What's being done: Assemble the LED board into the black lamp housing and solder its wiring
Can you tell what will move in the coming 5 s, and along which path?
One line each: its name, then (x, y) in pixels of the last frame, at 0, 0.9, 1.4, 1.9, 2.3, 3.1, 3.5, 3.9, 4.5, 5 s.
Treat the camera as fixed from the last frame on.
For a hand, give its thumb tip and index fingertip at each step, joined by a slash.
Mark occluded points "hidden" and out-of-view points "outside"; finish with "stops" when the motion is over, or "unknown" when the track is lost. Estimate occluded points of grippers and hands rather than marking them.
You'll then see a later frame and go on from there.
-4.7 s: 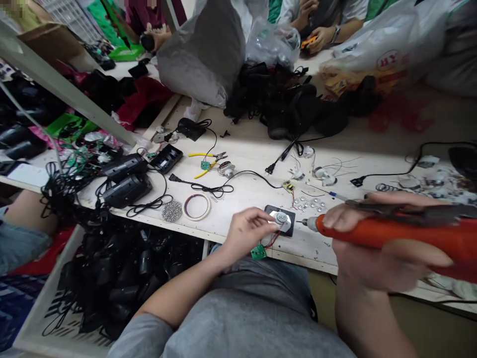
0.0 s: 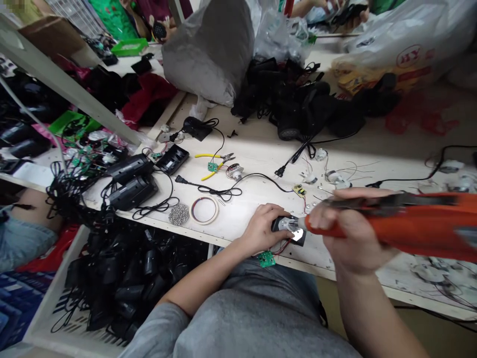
orange electric screwdriver: (402, 224) (428, 217) (446, 218) (452, 227) (439, 233) (411, 247) (407, 245) (406, 244) (436, 216) outside
white LED board with lenses: (291, 228) (295, 227) (295, 227) (295, 227) (294, 228) (295, 224) (275, 219) (276, 219) (295, 225) (295, 226)
right hand: (349, 207)/(353, 197) (361, 208)/(383, 205) (388, 221)/(400, 205) outside/(422, 202) outside/(387, 206) (439, 290)/(344, 212) (435, 288)/(344, 213) (430, 287)/(344, 214) (465, 249)/(383, 191) (303, 229)/(302, 220)

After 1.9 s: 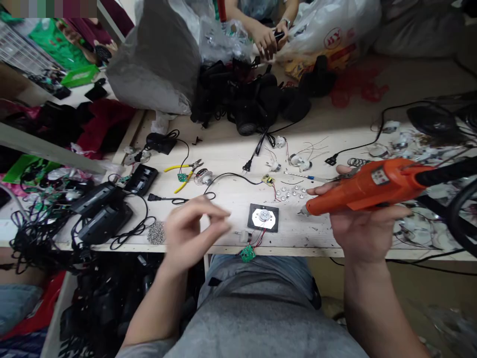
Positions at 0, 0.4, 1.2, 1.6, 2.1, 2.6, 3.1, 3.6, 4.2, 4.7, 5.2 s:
orange electric screwdriver: (367, 187) (354, 195) (331, 214) (327, 212) (327, 211) (354, 179) (416, 127) stops
white LED board with lenses: (263, 218) (267, 218) (265, 214) (244, 215) (246, 214) (262, 216) stops
right hand: (412, 211)/(345, 170) (391, 227)/(320, 181) (350, 247)/(289, 195) (348, 246)/(289, 196) (348, 246)/(288, 196) (370, 205)/(318, 168) (270, 218)/(272, 209) (265, 216)/(268, 211) stops

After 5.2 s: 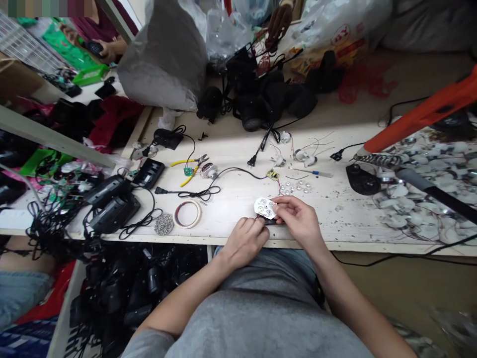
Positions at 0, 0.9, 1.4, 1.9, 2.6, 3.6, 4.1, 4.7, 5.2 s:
white LED board with lenses: (265, 208) (273, 213) (270, 217) stops
black and grey soldering iron: (432, 191) (432, 191) (462, 190) (411, 224) (316, 288) (310, 292) (333, 314) (335, 285) (293, 269)
left hand: (263, 232)/(268, 230) (271, 237)/(275, 236) (267, 233)/(276, 229) (265, 236)/(273, 234) (266, 240)/(272, 237) (264, 241)/(272, 238) (267, 244)/(276, 241) (273, 232)/(269, 233) (271, 231)/(271, 234)
right hand: (270, 203)/(271, 202) (282, 212)/(283, 209) (417, 174)/(436, 185) unknown

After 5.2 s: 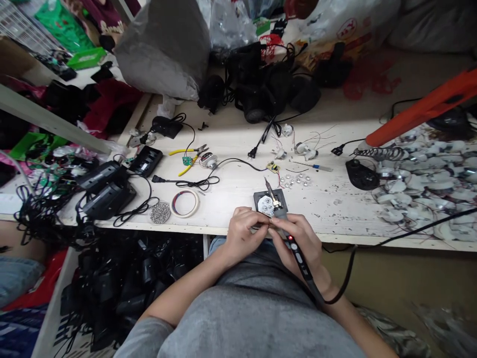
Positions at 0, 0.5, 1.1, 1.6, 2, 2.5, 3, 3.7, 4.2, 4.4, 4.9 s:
black and grey soldering iron: (294, 249) (298, 242) (341, 290) (324, 275) (319, 276) (322, 283) (338, 289) (335, 290) (326, 283) (324, 281) (319, 279)
left hand: (269, 221)/(270, 225) (270, 223)/(269, 223) (259, 217)/(260, 222) (259, 216)/(260, 222) (259, 216)/(260, 222) (260, 216)/(260, 222) (263, 216)/(258, 213) (259, 216)/(262, 222) stops
right hand: (274, 228)/(271, 220) (276, 221)/(275, 216) (312, 261)/(299, 254) (296, 249)/(285, 242) (294, 249)/(284, 243) (299, 255)/(288, 250) (313, 259)/(301, 250) (308, 259)/(296, 255) (301, 256)/(290, 250) (300, 255)/(290, 250) (295, 251)/(285, 245)

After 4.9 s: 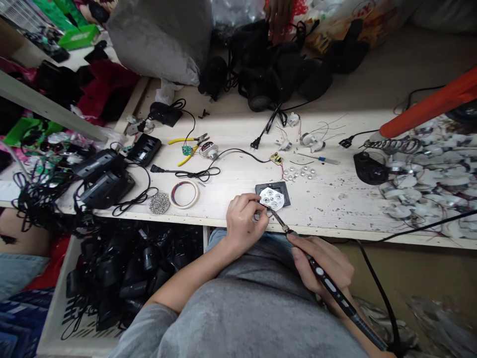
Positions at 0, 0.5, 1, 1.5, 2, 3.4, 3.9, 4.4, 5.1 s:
white LED board with lenses: (272, 199) (272, 199) (272, 199) (272, 199) (272, 199) outside hidden hidden hidden
black and grey soldering iron: (320, 272) (319, 271) (330, 284) outside (456, 161) stops
left hand: (262, 207)/(264, 212) (262, 208)/(264, 212) (262, 208)/(263, 212) (263, 208)/(264, 210) (256, 213)/(251, 203) outside unknown
right hand: (296, 245)/(286, 239) (295, 244)/(286, 238) (306, 255)/(293, 245) outside (354, 181)/(363, 185) unknown

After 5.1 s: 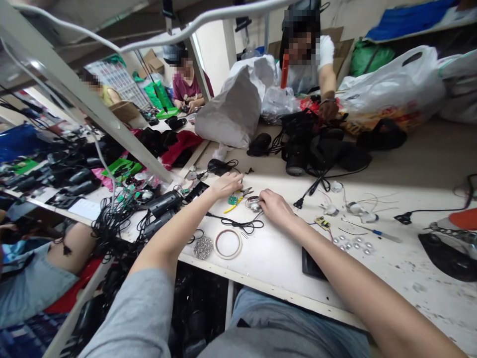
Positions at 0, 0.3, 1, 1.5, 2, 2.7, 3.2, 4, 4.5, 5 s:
LED module with black round disc: (255, 204) (271, 202) (336, 264) (331, 263) (328, 258) (328, 262) stops
green circuit board with black power cord: (233, 200) (233, 200) (301, 270) hidden hidden hidden hidden hidden (289, 279) (289, 280)
left hand: (238, 186)/(238, 189) (235, 186)/(234, 189) (326, 276)/(322, 267) (324, 284)/(326, 286) (327, 278)/(327, 278) (321, 295)/(331, 289) (324, 283)/(322, 279) (326, 289)/(328, 284) (253, 244)/(251, 240) (284, 280)/(283, 265)
right hand: (261, 200)/(258, 202) (282, 210)/(279, 217) (346, 283)/(338, 284) (341, 281)/(337, 286) (343, 272)/(338, 275) (341, 275)/(338, 281) (344, 285)/(337, 286) outside unknown

